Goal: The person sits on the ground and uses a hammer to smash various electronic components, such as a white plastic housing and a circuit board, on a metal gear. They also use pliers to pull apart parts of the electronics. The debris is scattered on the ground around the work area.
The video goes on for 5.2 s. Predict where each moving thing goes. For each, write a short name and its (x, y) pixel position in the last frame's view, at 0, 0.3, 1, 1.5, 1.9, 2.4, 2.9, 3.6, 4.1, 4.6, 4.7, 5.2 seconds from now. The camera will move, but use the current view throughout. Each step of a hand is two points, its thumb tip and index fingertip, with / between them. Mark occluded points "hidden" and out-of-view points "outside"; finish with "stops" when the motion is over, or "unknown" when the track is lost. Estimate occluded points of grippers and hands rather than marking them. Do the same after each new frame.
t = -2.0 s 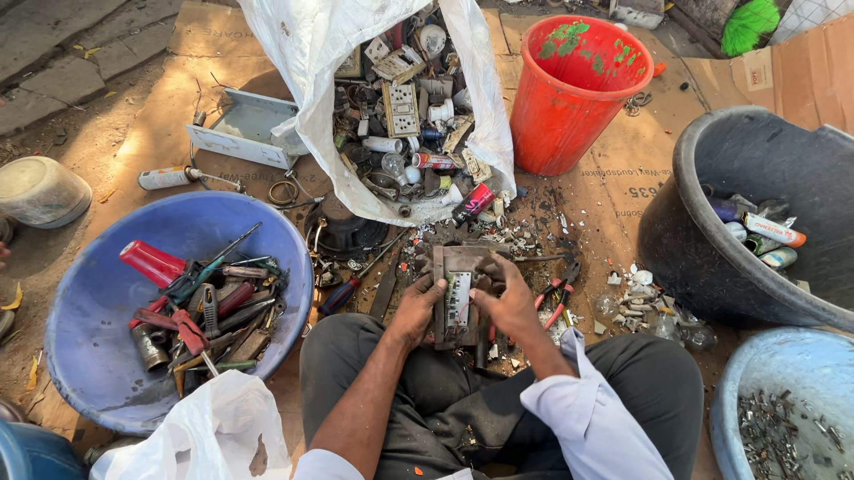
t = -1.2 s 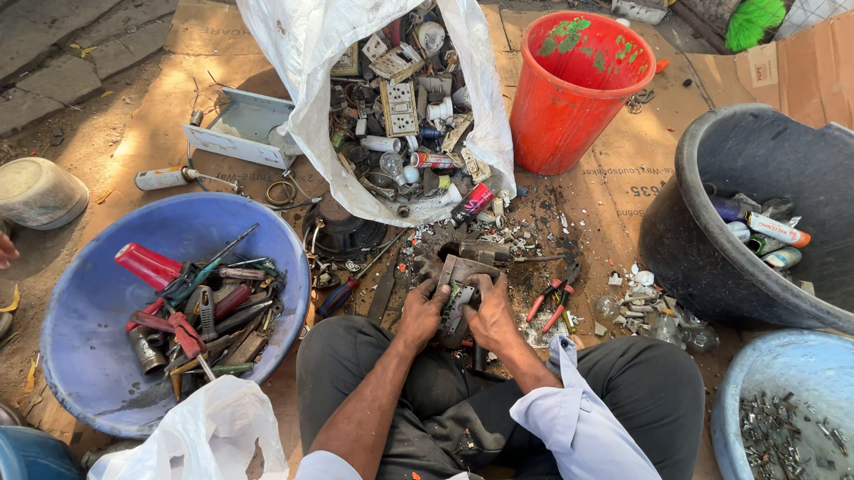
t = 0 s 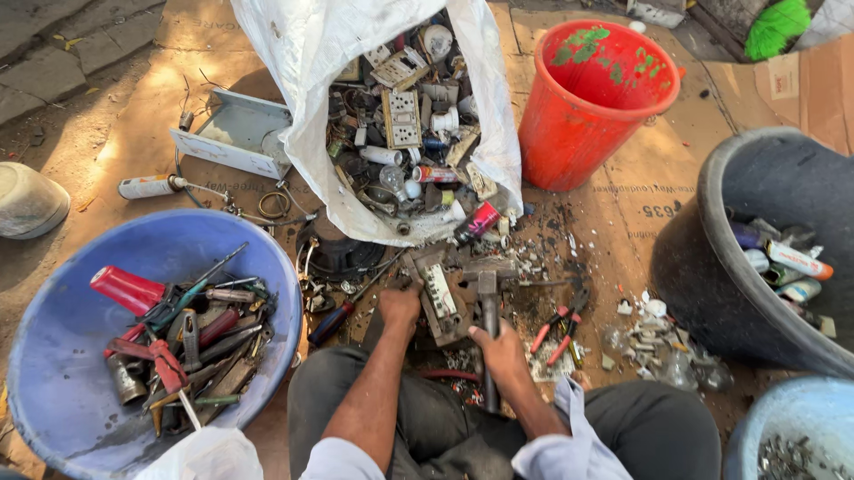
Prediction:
hammer with dark handle: (488, 309) (435, 273) (400, 246) (391, 249) (384, 267) (376, 286) (391, 272) (391, 272) (372, 287) (396, 294) (393, 284) (397, 299)
right hand: (471, 328)/(479, 328) (462, 328)/(475, 316) (478, 317)/(491, 307) (472, 313)/(485, 300) (463, 325)/(481, 316) (460, 333)/(478, 318) (469, 330)/(484, 321) (478, 336)/(494, 323) (466, 337)/(483, 326) (466, 341)/(486, 331) (469, 341)/(489, 330) (471, 336)/(487, 337)

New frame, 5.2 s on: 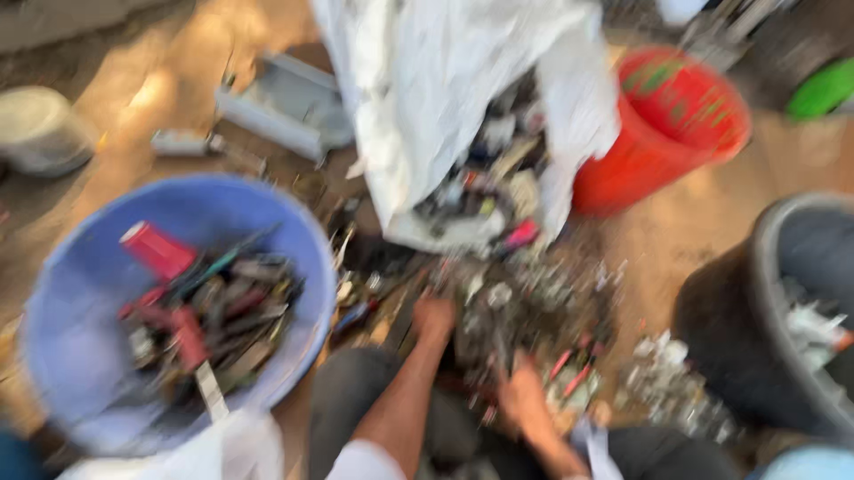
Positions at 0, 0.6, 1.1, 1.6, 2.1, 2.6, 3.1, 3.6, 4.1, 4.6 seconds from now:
brown electrical board housing: (471, 313) (472, 302) (472, 299) (468, 294) (466, 297) (475, 295) (474, 296) (471, 289) (488, 290) (477, 352)
small white metal-backed plate: (475, 300) (472, 296) (469, 294) (466, 297) (464, 300) (472, 292) (471, 294) (470, 286) (486, 287) (474, 350)
hammer with dark handle: (500, 329) (508, 327) (544, 288) (489, 308) (488, 305) (573, 323) (672, 365) (524, 335) (513, 347) (517, 344)
left hand: (449, 292)/(441, 294) (449, 289)/(438, 294) (448, 279)/(440, 285) (454, 322)/(443, 329) (458, 324)/(450, 330) (458, 323)/(452, 329) (452, 324)/(449, 329) (452, 308)/(440, 307) (449, 309)/(453, 309) (467, 306)/(473, 308)
right hand: (497, 353)/(511, 356) (503, 364)/(518, 362) (530, 324)/(534, 327) (485, 338)/(496, 341) (491, 335)/(502, 334) (516, 323)/(523, 317) (537, 326)/(540, 309) (508, 353)/(515, 363) (513, 334)/(538, 321) (492, 355)/(501, 319)

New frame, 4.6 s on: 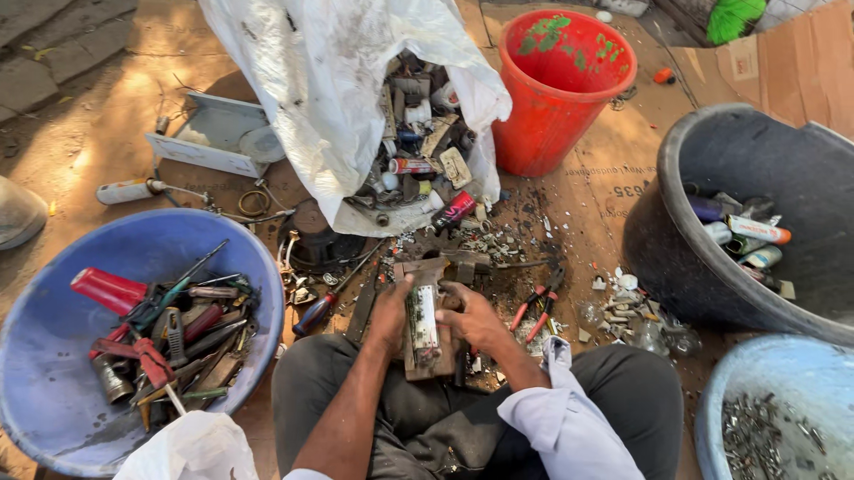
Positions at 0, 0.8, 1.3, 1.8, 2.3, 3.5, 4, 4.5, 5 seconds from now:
brown electrical board housing: (427, 319) (393, 273) (394, 277) (423, 279) (440, 291) (438, 275) (451, 286) (444, 271) (432, 289)
small white metal-backed plate: (424, 317) (394, 273) (413, 304) hidden hidden hidden hidden hidden (432, 301)
pliers with red and black handles: (542, 303) (544, 280) (426, 351) (455, 337) (480, 336) (472, 330) (491, 332) (475, 324) (468, 330)
left hand: (408, 278)/(419, 281) (355, 248)/(367, 242) (373, 259)/(378, 258) (416, 274)/(404, 271) (438, 292)/(424, 283) (425, 264)/(416, 268) (453, 293)/(437, 283) (439, 271)/(429, 265) (422, 261)/(424, 260)
right hand: (438, 316)/(444, 283) (530, 294)/(537, 291) (440, 398)/(415, 348) (471, 382)/(448, 350) (508, 371)/(489, 358) (501, 372)/(473, 351) (520, 369)/(501, 356) (491, 360)/(475, 344) (478, 363)/(466, 342)

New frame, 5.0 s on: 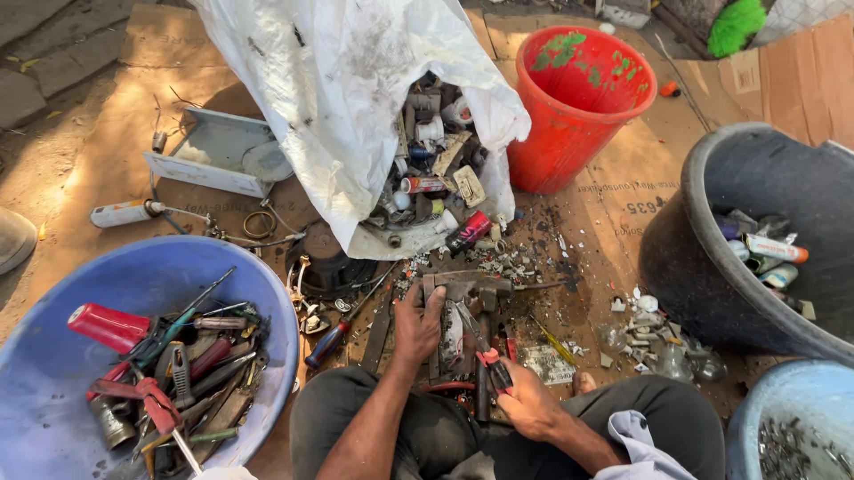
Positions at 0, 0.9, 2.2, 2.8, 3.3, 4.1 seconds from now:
brown electrical board housing: (452, 317) (448, 317) (453, 316) (456, 310) (440, 305) (436, 310)
pliers with red and black handles: (488, 359) (477, 358) (493, 368) (499, 357) (486, 355) (466, 363)
left hand: (443, 288)/(443, 286) (439, 289)/(430, 288) (464, 304)/(450, 297) (461, 310)/(451, 307) (446, 296)/(436, 295) (434, 286)/(424, 290)
right hand: (501, 394)/(488, 372) (494, 392)/(491, 367) (506, 408)/(501, 389) (520, 402)/(506, 384) (489, 386)/(495, 370) (474, 404)/(466, 390)

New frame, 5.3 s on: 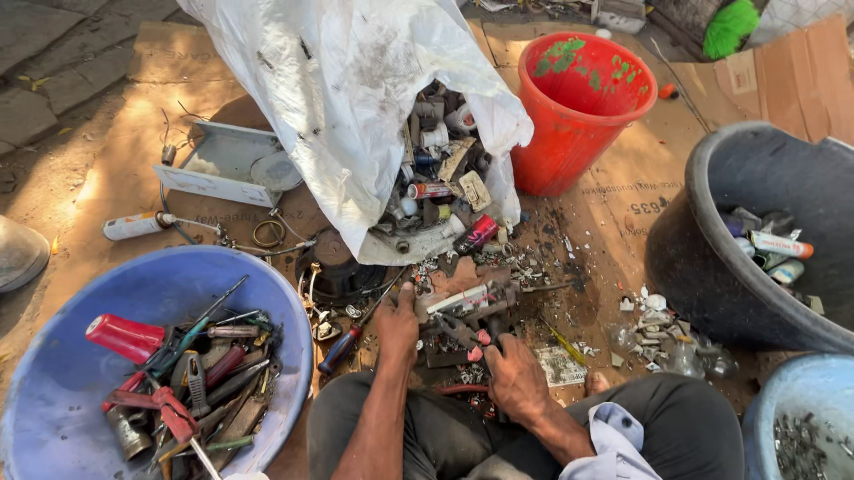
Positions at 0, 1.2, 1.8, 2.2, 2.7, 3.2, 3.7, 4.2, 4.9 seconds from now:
brown electrical board housing: (456, 292) (460, 290) (470, 282) (485, 301) (472, 289) (468, 309) (471, 313) (474, 305) (460, 302)
small white metal-backed plate: (459, 301) (474, 290) hidden hidden hidden (458, 342) (451, 336) hidden hidden
pliers with red and black handles: (478, 344) (484, 332) (514, 357) (533, 367) (522, 362) (488, 392) (491, 397) (483, 388) (478, 390)
left hand: (407, 280)/(415, 290) (430, 300)/(432, 292) (449, 318)/(450, 284) (446, 327)/(464, 304) (451, 316)/(454, 293) (442, 299)/(440, 297) (441, 299)/(447, 292) (457, 309)/(456, 300) (452, 305)/(444, 293)
right hand: (496, 362)/(488, 348) (496, 363)/(485, 337) (539, 406)/(517, 365) (570, 406)/(537, 379) (558, 408)/(520, 372) (509, 445)/(498, 423) (523, 451)/(505, 428) (514, 439)/(493, 413) (480, 423)/(463, 404)

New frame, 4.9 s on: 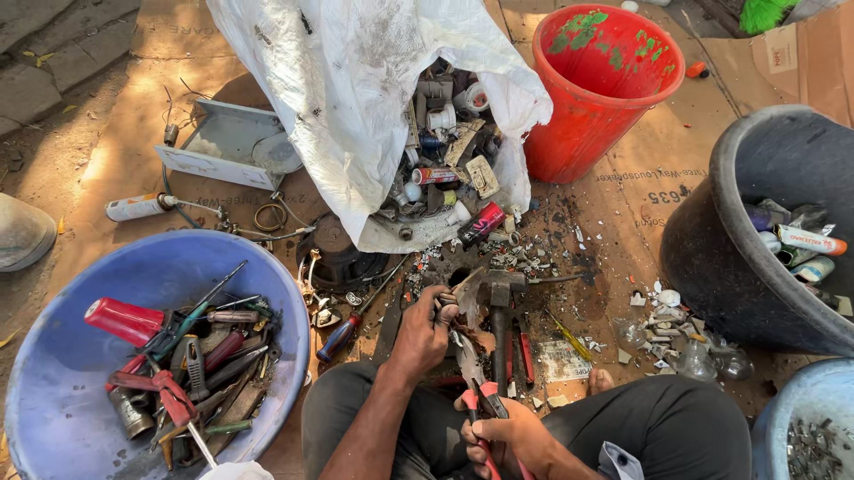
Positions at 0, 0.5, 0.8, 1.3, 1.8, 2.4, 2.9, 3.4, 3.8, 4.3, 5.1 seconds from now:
brown electrical board housing: (464, 303) (450, 306) (454, 296) (450, 318) (455, 312) (429, 310) (419, 299) (365, 304) (480, 128) hidden hidden
small white metal-backed plate: hidden (433, 342) (448, 334) (452, 344) (441, 354) (454, 339) (492, 293) (504, 287) (497, 296) (501, 282) (461, 304)
pliers with red and black handles: (480, 393) (477, 391) (496, 397) (503, 405) (489, 409) (502, 395) (513, 357) (512, 352) (499, 365) (512, 350) (490, 380)
left hand: (456, 306)/(449, 293) (435, 287)/(433, 281) (438, 306)/(445, 299) (446, 310)/(454, 321) (443, 289)/(443, 286) (417, 277)/(415, 278) (401, 287)/(404, 284) (354, 296)/(358, 294) (570, 135)/(559, 95) (470, 233)/(459, 232) (445, 315)/(441, 299)
right hand: (480, 429)/(465, 406) (484, 438)/(470, 407) (518, 430)/(476, 412) (525, 445)/(476, 420) (505, 450)/(484, 419) (511, 427)/(494, 367) (513, 393)/(518, 341) (510, 388)/(525, 341) (502, 401)/(515, 348) (505, 388)/(517, 335) (497, 414)/(488, 399)

